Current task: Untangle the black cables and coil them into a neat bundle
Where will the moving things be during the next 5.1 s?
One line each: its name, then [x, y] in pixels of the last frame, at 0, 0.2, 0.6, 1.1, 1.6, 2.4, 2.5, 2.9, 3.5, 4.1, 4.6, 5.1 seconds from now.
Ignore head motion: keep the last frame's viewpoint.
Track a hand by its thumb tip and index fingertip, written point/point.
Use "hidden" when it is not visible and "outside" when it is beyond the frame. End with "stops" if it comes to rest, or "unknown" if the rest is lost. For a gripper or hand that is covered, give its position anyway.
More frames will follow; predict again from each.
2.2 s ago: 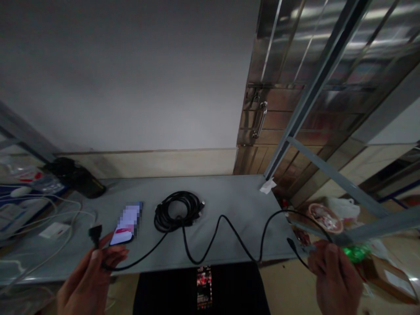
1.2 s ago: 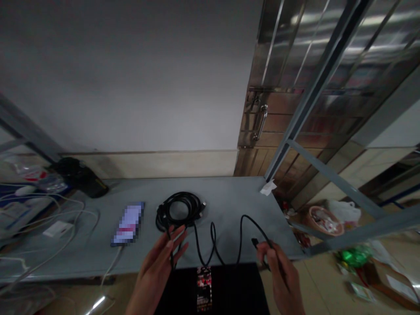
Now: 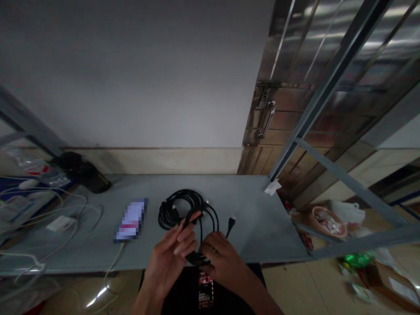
black cable: [200, 234] [188, 233] [177, 211] [181, 211] hidden hidden hidden hidden hidden hidden hidden hidden
black cable: [180, 207] [180, 207] [180, 207] [184, 203] [198, 214] [230, 207] [231, 206] [234, 203] stops
left hand: [185, 226]/[194, 215] [173, 216]/[183, 207] [167, 197]/[168, 201] [167, 204]/[164, 195] [190, 221]/[187, 205] [220, 225]/[225, 216] [218, 223]/[225, 210] [174, 230]/[174, 219] [169, 230]/[168, 223] stops
right hand: [196, 265]/[198, 255] [194, 246]/[191, 241] [186, 221]/[186, 218] [174, 234]/[179, 217] [197, 248]/[196, 231] [233, 228]/[233, 223] [237, 226]/[236, 220] [257, 228]/[266, 212] [259, 226]/[268, 215] stops

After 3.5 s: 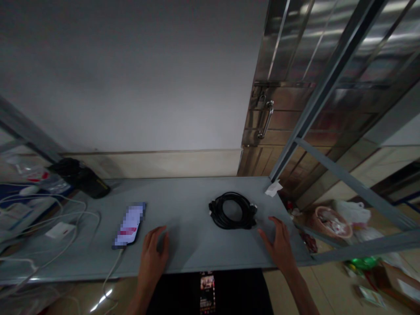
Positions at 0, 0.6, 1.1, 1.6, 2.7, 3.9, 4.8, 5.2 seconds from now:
black cable: hidden hidden hidden hidden [241, 200] [215, 236] [221, 241] [217, 247]
left hand: [167, 236]/[167, 228] [166, 235]/[166, 229] [166, 235]/[166, 230] [166, 235]/[166, 230] [166, 236]/[167, 230] [200, 260]/[207, 248] [153, 249]/[161, 240] [129, 248]/[138, 240]
right hand: [260, 230]/[269, 218] [260, 230]/[268, 220] [260, 230]/[268, 220] [260, 230]/[269, 220] [230, 215]/[237, 210] [222, 244]/[217, 236] [291, 240]/[280, 244] [329, 250]/[320, 256]

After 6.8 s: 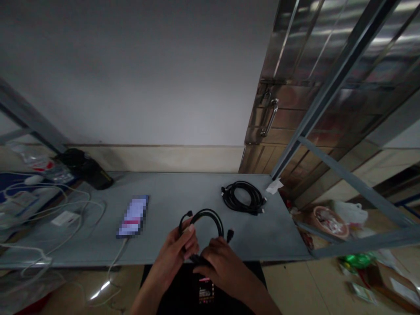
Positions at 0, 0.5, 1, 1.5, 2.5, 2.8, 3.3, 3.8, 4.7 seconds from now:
black cable: [205, 229] [186, 214] [182, 207] [175, 199] stops
black cable: hidden hidden hidden hidden [244, 193] [261, 185] [227, 233] [218, 224] [226, 236]
left hand: [196, 225]/[196, 230] [178, 214]/[170, 211] [181, 221]/[189, 216] [181, 216]/[183, 209] [178, 237]/[183, 232] [179, 238]/[184, 232] [206, 258]/[207, 241] [172, 245]/[177, 235] [146, 247]/[149, 234]
right hand: [193, 272]/[198, 263] [195, 226]/[192, 226] [198, 217]/[194, 208] [240, 212]/[242, 205] [245, 200]/[250, 199] [269, 190]/[270, 196] [224, 245]/[216, 242] [269, 240]/[256, 234] [313, 247]/[301, 243]

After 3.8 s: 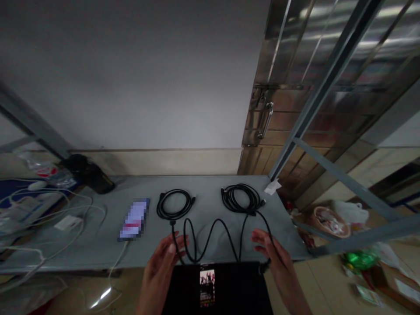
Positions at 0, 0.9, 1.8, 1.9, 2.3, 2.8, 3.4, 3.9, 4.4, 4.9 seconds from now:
black cable: [217, 224] [224, 236] [224, 230] [224, 231] [208, 216] [183, 196] [179, 197] [177, 197] stops
black cable: hidden hidden hidden hidden hidden hidden hidden hidden [248, 207] [239, 215]
left hand: [172, 245]/[177, 236] [146, 248]/[150, 236] [208, 222]/[215, 219] [206, 222]/[213, 219] [188, 213]/[193, 209] [176, 199]/[173, 198] [181, 211]/[183, 207] [185, 211]/[186, 207] [185, 231]/[186, 224] [182, 262]/[182, 254]
right hand: [266, 239]/[254, 234] [309, 245]/[299, 242] [219, 251]/[215, 254] [217, 253]/[214, 258] [196, 248]/[197, 249] [181, 216]/[179, 214] [188, 215]/[182, 210] [231, 213]/[230, 203] [242, 223]/[240, 218] unknown

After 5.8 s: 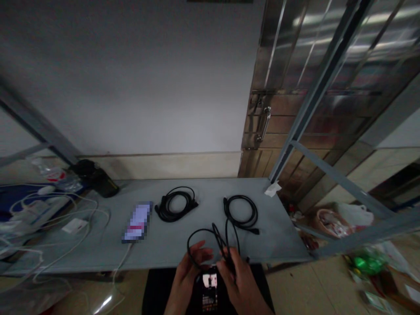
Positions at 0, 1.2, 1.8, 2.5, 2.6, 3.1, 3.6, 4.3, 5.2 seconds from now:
black cable: [215, 238] [229, 235] [230, 236] [222, 235] [216, 238] [216, 239] [218, 231] [217, 240] [216, 238]
right hand: [219, 267]/[218, 253] [250, 240]/[247, 257] [245, 240]/[241, 259] [251, 241]/[239, 244] [264, 239]/[250, 240] [314, 239]/[306, 248] [269, 239]/[258, 241] [218, 251]/[214, 249] [221, 232]/[214, 243]

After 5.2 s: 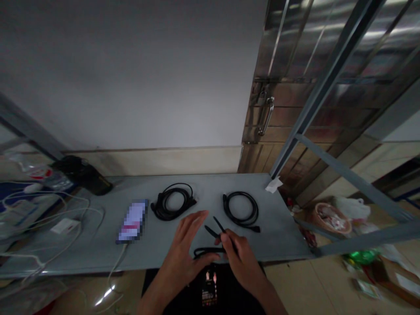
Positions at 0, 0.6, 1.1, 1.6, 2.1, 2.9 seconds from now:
black cable: [215, 241] [213, 232] [213, 231] [200, 253] [192, 224] [174, 201]
left hand: [217, 253]/[208, 215] [216, 230]/[210, 235] [212, 228]/[205, 234] [203, 250]/[203, 286] [187, 252]/[190, 260] [173, 214]/[179, 208]
right hand: [221, 235]/[214, 245] [222, 219]/[223, 236] [222, 221]/[228, 238] [203, 247]/[222, 257] [187, 257]/[198, 247] [203, 212]/[203, 202]

